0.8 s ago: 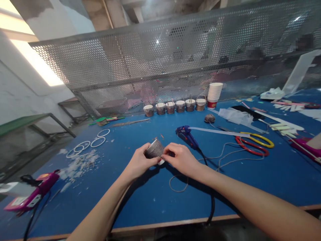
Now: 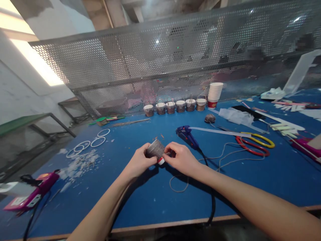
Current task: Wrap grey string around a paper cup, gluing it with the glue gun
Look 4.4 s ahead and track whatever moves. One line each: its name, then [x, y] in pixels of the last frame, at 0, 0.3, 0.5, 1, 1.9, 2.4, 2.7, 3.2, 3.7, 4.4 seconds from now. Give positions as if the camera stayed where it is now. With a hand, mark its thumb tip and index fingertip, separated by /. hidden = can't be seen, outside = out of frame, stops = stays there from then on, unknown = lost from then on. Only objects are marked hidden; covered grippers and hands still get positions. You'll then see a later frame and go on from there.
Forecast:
string-wrapped paper cup: [156, 150] [156, 150] [156, 150] [154, 149] [157, 150] [150, 143] [148, 142] [149, 142] [153, 146] [140, 137]
grey string: [178, 190] [178, 190] [178, 191] [178, 191] [177, 190] [176, 192] [155, 170] [170, 185] [171, 184] [154, 161]
left hand: [158, 158]/[156, 154] [160, 157]/[156, 154] [159, 158]/[156, 154] [159, 156]/[155, 153] [161, 158]/[159, 156] [156, 149]/[151, 148] [154, 146]/[150, 143] [155, 147]/[151, 143] [160, 151]/[156, 148] [147, 141]/[142, 141]
right hand: [165, 156]/[166, 156] [166, 154]/[165, 157] [164, 158]/[164, 157] [166, 156]/[164, 157] [166, 157]/[166, 158] [165, 161]/[162, 164] [156, 198]/[163, 192] [166, 151]/[161, 153] [162, 150]/[161, 152] [155, 180]/[162, 175]

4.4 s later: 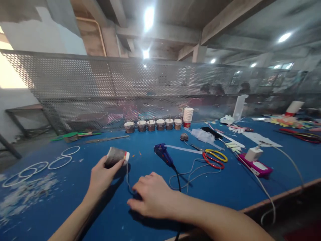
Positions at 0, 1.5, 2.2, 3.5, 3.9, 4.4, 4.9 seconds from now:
string-wrapped paper cup: [117, 157] [118, 155] [118, 157] [130, 164] [130, 165] stops
blue hot glue gun: [161, 151] [161, 151] [161, 151] [162, 147] [158, 163] [154, 171] [153, 170]
grey string: [128, 182] [144, 197] stops
left hand: [124, 160]/[119, 160] [123, 158]/[117, 158] [123, 160]/[118, 158] [134, 169]/[131, 166] [134, 171]/[131, 171] stops
right hand: [127, 205]/[136, 198] [233, 194]/[222, 190] [221, 171]/[214, 170] [161, 153]/[160, 154] [156, 171]/[159, 175] [153, 180]/[157, 181] [153, 180]/[157, 181]

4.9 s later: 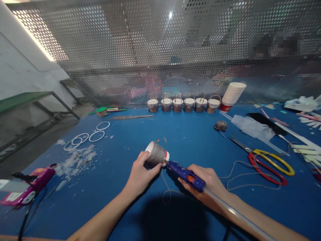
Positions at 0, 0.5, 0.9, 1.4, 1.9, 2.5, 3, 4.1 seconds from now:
string-wrapped paper cup: [157, 153] [158, 153] [158, 154] [158, 155] [159, 155] [158, 154] [153, 151] [161, 163]
blue hot glue gun: [186, 175] [187, 178] [189, 177] [191, 173] [191, 173] [193, 144] [193, 147] [193, 147]
left hand: [161, 163]/[158, 161] [161, 164]/[160, 158] [161, 164]/[159, 158] [161, 165]/[160, 159] [161, 166]/[159, 159] [161, 163]/[159, 155] [157, 159]/[154, 153] [165, 172]/[162, 164]
right hand: [181, 179]/[186, 180] [182, 179]/[188, 181] [184, 177]/[190, 181] [184, 176]/[193, 182] [185, 176]/[193, 181] [189, 146]/[191, 151] [192, 174]/[199, 180] [171, 167]/[170, 169]

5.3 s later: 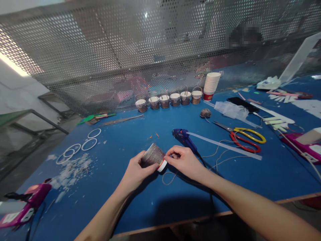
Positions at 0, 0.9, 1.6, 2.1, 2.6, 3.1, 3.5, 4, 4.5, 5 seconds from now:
string-wrapped paper cup: [154, 157] [155, 158] [156, 157] [157, 154] [155, 152] [151, 149] [151, 149] stops
blue hot glue gun: [182, 136] [182, 136] [182, 136] [182, 136] [182, 136] [182, 136] [184, 136] [183, 145] [179, 155] [178, 156]
grey string: [169, 182] [170, 182] [171, 182] [171, 182] [170, 183] [169, 175] stops
left hand: [158, 164]/[155, 160] [158, 166]/[155, 160] [153, 160]/[152, 159] [153, 162]/[156, 152] [159, 161]/[154, 155] [156, 157]/[150, 151] [156, 156]/[151, 149] [155, 155]/[149, 150] [157, 155]/[152, 150] [157, 154]/[152, 150]
right hand: [166, 157]/[166, 160] [166, 156]/[166, 160] [165, 154]/[167, 157] [165, 157]/[167, 160] [163, 161]/[165, 166] [190, 190]/[185, 189] [184, 143]/[187, 141] [181, 152]/[183, 154] [175, 162]/[182, 166] [175, 162]/[182, 166]

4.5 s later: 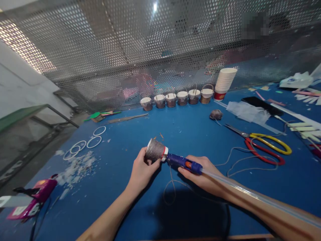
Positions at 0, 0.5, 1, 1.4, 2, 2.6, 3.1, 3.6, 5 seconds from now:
string-wrapped paper cup: [156, 151] [157, 150] [157, 151] [158, 151] [158, 152] [158, 152] [157, 149] [152, 148] [159, 158]
blue hot glue gun: [185, 163] [184, 164] [186, 161] [186, 164] [191, 158] [193, 152] [192, 136] [194, 139] [194, 139]
left hand: [160, 158]/[155, 153] [160, 158]/[156, 153] [160, 159]/[155, 154] [161, 159]/[156, 153] [160, 161]/[156, 154] [160, 162]/[155, 156] [160, 159]/[155, 153] [158, 157]/[152, 149] [163, 168]/[160, 157]
right hand: [180, 169]/[188, 174] [180, 169]/[187, 174] [181, 165]/[189, 172] [181, 167]/[191, 173] [183, 163]/[194, 169] [187, 157]/[193, 166] [188, 138]/[192, 139] [171, 166]/[175, 158] [168, 161]/[166, 164]

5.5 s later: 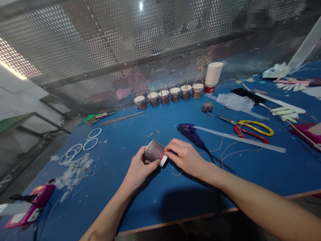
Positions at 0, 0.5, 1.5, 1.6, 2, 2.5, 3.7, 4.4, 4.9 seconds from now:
string-wrapped paper cup: [155, 153] [156, 154] [156, 154] [156, 154] [155, 155] [157, 149] [155, 152] [148, 147] [145, 145]
grey string: [176, 174] [178, 171] [178, 172] [178, 172] [179, 173] [200, 153] [202, 153] [159, 164] [173, 171]
left hand: [162, 160]/[156, 152] [161, 162]/[157, 154] [151, 155]/[150, 162] [151, 155]/[149, 162] [147, 159]/[150, 156] [150, 155]/[150, 144] [159, 158]/[153, 150] [151, 153]/[143, 148] [149, 151]/[142, 146]
right hand: [165, 152]/[164, 154] [165, 152]/[166, 156] [166, 153]/[167, 156] [166, 153]/[166, 156] [163, 152]/[166, 155] [162, 160]/[163, 148] [166, 153]/[165, 158] [160, 174]/[159, 177] [197, 149]/[208, 154]

